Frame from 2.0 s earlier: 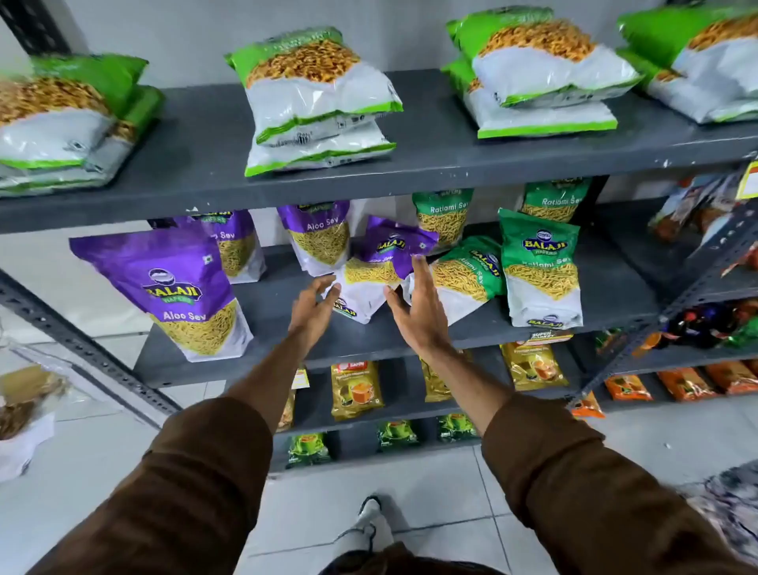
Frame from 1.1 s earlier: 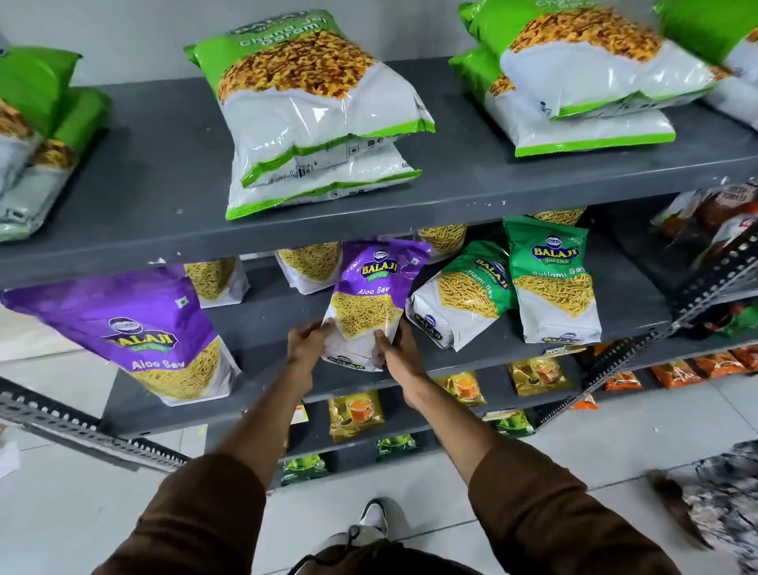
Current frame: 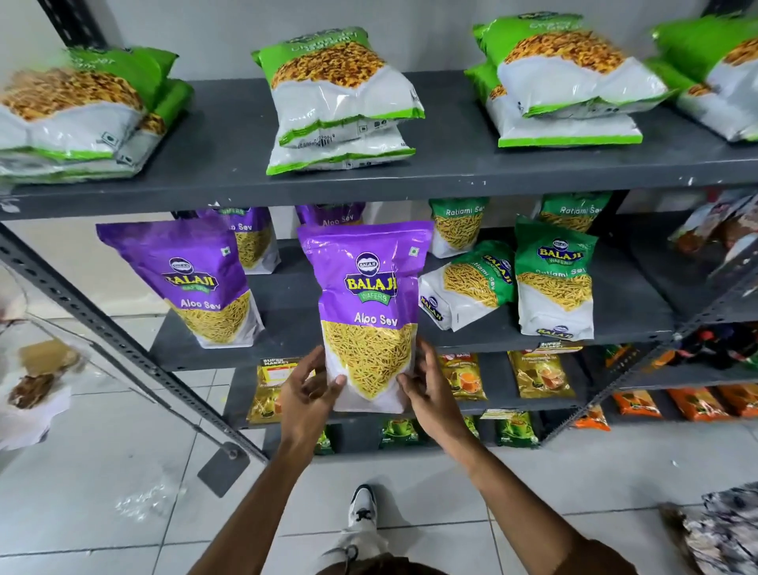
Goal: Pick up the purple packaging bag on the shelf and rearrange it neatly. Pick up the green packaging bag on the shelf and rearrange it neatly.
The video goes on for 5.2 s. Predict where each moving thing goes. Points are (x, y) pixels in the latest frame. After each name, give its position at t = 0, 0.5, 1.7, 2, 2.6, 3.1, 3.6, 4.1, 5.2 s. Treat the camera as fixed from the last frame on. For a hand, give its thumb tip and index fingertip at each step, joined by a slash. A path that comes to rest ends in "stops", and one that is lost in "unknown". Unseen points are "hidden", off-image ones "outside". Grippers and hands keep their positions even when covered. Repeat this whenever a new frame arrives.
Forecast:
purple Aloo Sev bag: (368, 314) (343, 279) (331, 279) stops
green Ratlami Sev bag: (469, 285) (469, 285) (474, 282) (472, 285) (465, 303) (472, 327) (506, 316) (472, 283) (477, 261)
left hand: (343, 380)/(326, 349) (331, 323)/(311, 296) (461, 282)/(452, 274) (444, 267)/(436, 271) (437, 306)/(423, 304) (443, 390)/(419, 367) (473, 385)/(459, 357) (452, 333)/(438, 317) (549, 282)/(535, 281)
right hand: (400, 377)/(408, 341) (372, 320)/(377, 292) (470, 311)/(488, 295) (471, 296)/(489, 301) (467, 332)/(482, 311) (493, 398)/(517, 346) (540, 398)/(565, 337) (508, 341)/(510, 298) (583, 280)/(597, 281)

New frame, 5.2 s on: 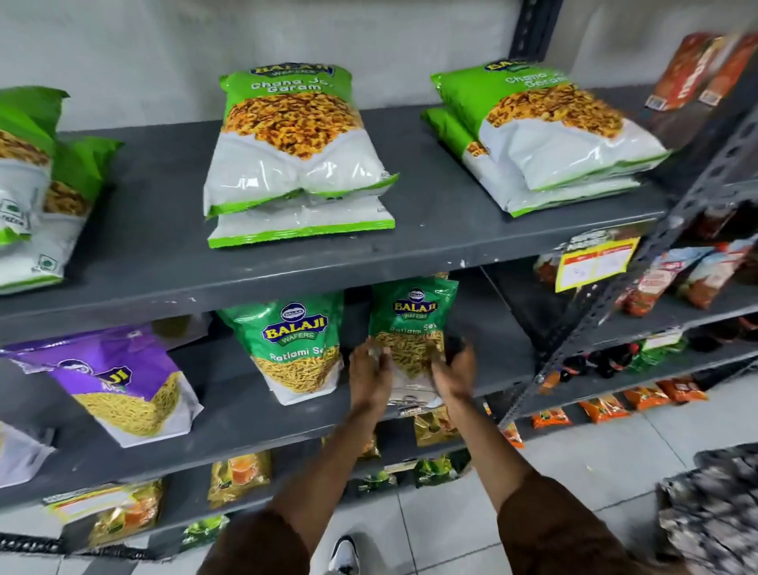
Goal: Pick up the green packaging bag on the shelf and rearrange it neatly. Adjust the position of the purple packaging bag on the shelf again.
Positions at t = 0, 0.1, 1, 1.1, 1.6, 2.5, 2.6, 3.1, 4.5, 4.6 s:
green Ratlami Sev bag: (411, 338) (410, 337) (463, 400) (466, 409) (452, 403) (452, 315) (453, 318) (456, 319) (471, 318) (471, 318)
left hand: (388, 349)/(381, 345) (385, 358)/(381, 361) (442, 505)/(424, 469) (446, 516)/(426, 477) (432, 486)/(414, 450) (442, 358)/(422, 330) (442, 361)/(412, 330) (445, 363)/(429, 351) (296, 368)/(267, 352) (302, 371)/(274, 349)
right hand: (426, 342)/(445, 337) (422, 343)/(428, 357) (515, 488)/(511, 438) (522, 501)/(517, 447) (503, 474)/(498, 431) (475, 354)/(484, 323) (474, 359)/(487, 324) (481, 362)/(481, 340) (321, 364)/(331, 343) (325, 363)/(333, 343)

